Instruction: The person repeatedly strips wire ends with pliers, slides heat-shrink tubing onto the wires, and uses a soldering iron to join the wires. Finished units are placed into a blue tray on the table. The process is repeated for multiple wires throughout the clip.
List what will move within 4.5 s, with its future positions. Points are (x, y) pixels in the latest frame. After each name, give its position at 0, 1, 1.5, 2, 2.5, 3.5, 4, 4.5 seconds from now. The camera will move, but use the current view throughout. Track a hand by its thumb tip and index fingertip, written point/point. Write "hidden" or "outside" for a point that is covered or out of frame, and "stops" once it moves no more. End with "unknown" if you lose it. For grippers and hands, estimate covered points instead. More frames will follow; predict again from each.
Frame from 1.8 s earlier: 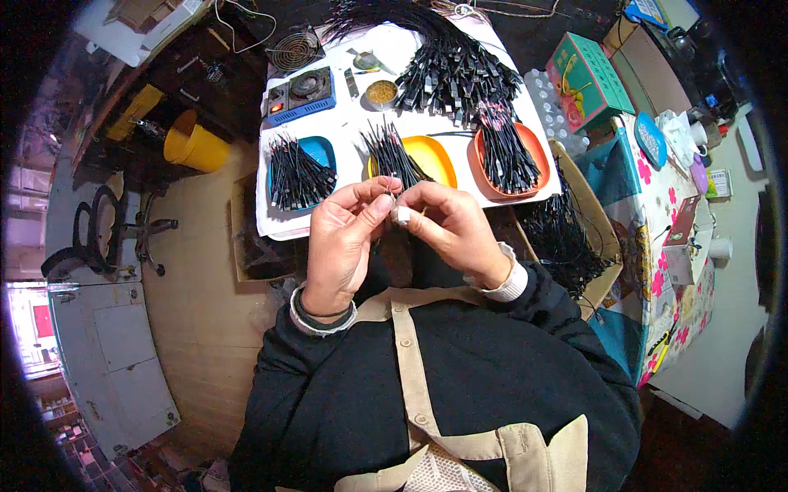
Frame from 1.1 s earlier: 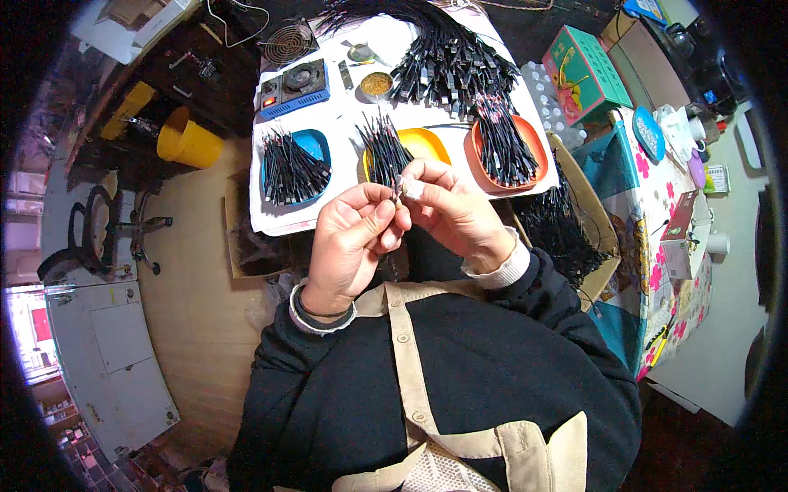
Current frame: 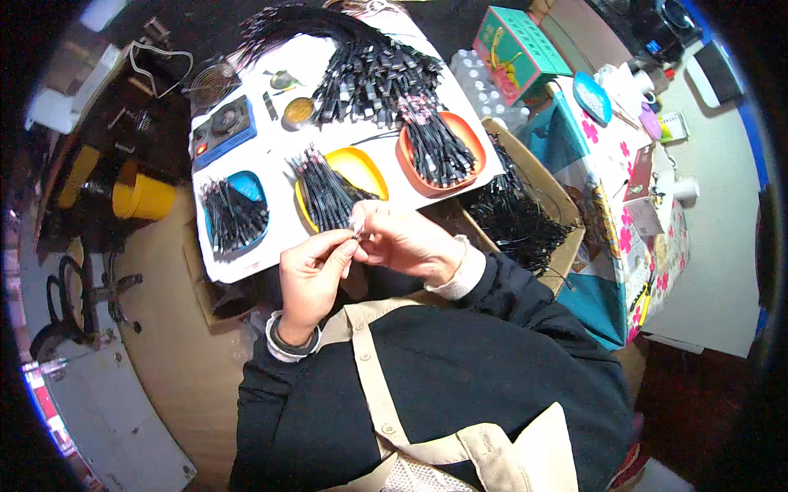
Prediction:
bunch of short black connector wires: (353, 242) (346, 217) (342, 231) (350, 225) (331, 241) (335, 228) (338, 237) (336, 236)
short black connector wire: hidden hidden hidden hidden hidden (415, 185) (344, 236) hidden
left hand: (352, 243)/(356, 231) (327, 191)/(336, 184) (324, 214)/(332, 202) (334, 221)/(341, 211) (321, 215)/(332, 213) (322, 210)/(331, 204) (326, 223)/(333, 211) (329, 229)/(331, 221)
right hand: (356, 219)/(356, 226) (378, 213)/(387, 206) (363, 239)/(372, 229) (363, 198)/(363, 193) (667, 185)/(671, 191) (416, 173)/(424, 166) (354, 244)/(362, 235) (347, 219)/(352, 214)

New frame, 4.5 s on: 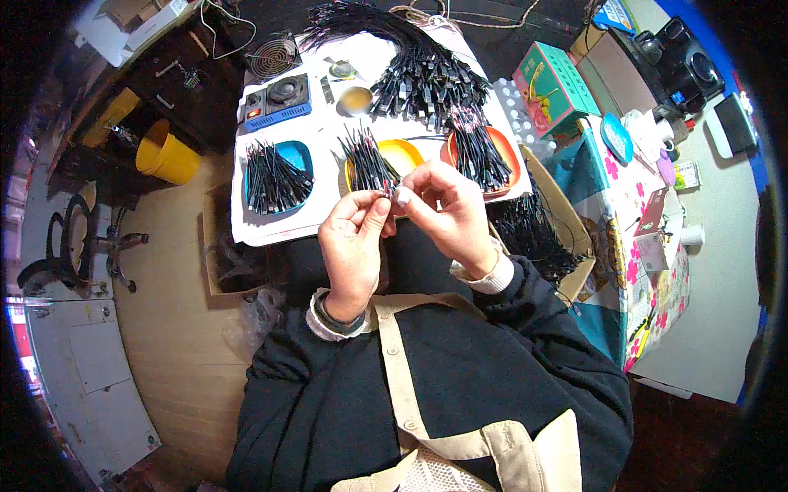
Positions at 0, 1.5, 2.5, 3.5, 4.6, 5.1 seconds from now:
bunch of short black connector wires: (387, 209) (373, 218) (352, 156) (380, 275) (406, 314) (411, 312)
long black USB cable: hidden (433, 78) (357, 202) (383, 299) (399, 350) (391, 361)
left hand: (383, 200)/(385, 194) (378, 212)/(386, 214) (337, 129)/(355, 128) (372, 270)/(379, 254) (402, 307)/(416, 307) (411, 310)/(422, 311)
right hand: (401, 195)/(406, 192) (437, 77)/(439, 75) (374, 223)/(382, 215) (396, 263)/(401, 261) (426, 294)/(413, 279) (418, 296)/(407, 286)

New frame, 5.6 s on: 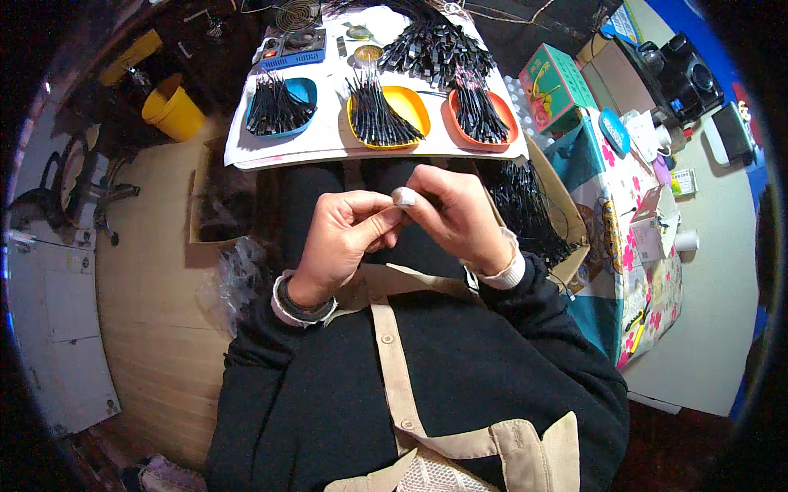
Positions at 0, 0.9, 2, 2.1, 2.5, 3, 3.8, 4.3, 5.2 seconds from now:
bunch of short black connector wires: (398, 216) (414, 243) (413, 259) (415, 262) (397, 260) (406, 258) (401, 267) (417, 273) (350, 50)
long black USB cable: (470, 278) (471, 281) (475, 285) (475, 283) (476, 277) hidden hidden hidden (300, 125)
left hand: (397, 211)/(408, 214) (413, 244)/(416, 250) (404, 264)/(410, 264) (406, 265)/(413, 265) (391, 260)/(398, 259) (398, 261)/(405, 253) (400, 260)/(410, 258) (403, 275)/(415, 268) (353, 62)/(358, 55)
right hand: (408, 189)/(419, 200) (434, 244)/(436, 231) (438, 257)/(433, 233) (437, 259)/(429, 245) (452, 224)/(452, 211) (417, 254)/(417, 252) (429, 260)/(426, 243) (434, 274)/(434, 261) (416, 203)/(414, 194)

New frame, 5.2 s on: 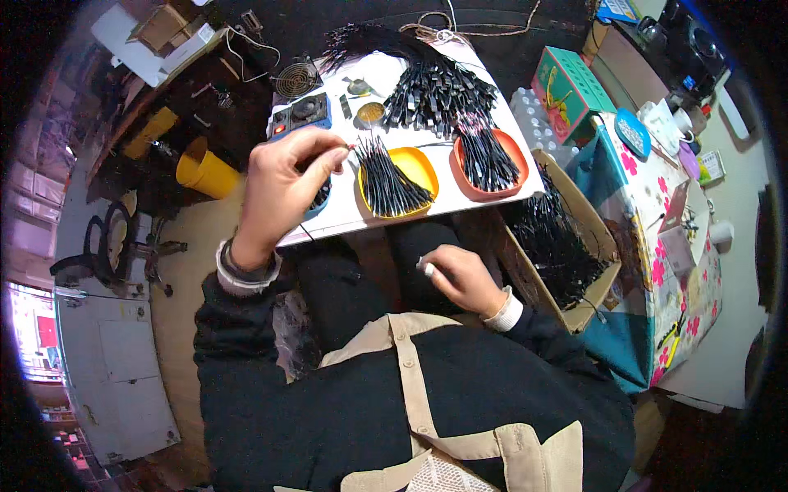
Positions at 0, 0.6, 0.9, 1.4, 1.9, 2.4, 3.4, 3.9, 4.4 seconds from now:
bunch of short black connector wires: (335, 153) (368, 118) (368, 117) (307, 107) (297, 114) (300, 114) hidden hidden hidden
long black USB cable: (308, 236) (306, 234) (306, 232) (294, 228) (286, 239) (275, 240) hidden hidden hidden
left hand: (340, 165)/(344, 156) (367, 122)/(366, 122) (372, 119)/(369, 119) (310, 108)/(307, 104) (299, 114)/(294, 113) (298, 110)/(297, 112) (440, 218)/(452, 193) (376, 309)/(378, 305) (347, 339)/(353, 318)
right hand: (431, 269)/(428, 259) (425, 268)/(424, 261) (425, 268)/(423, 261) (427, 266)/(425, 259) (427, 267)/(424, 260) (426, 268)/(425, 261) (494, 253)/(492, 238) (573, 206)/(580, 209) (619, 151)/(626, 159)

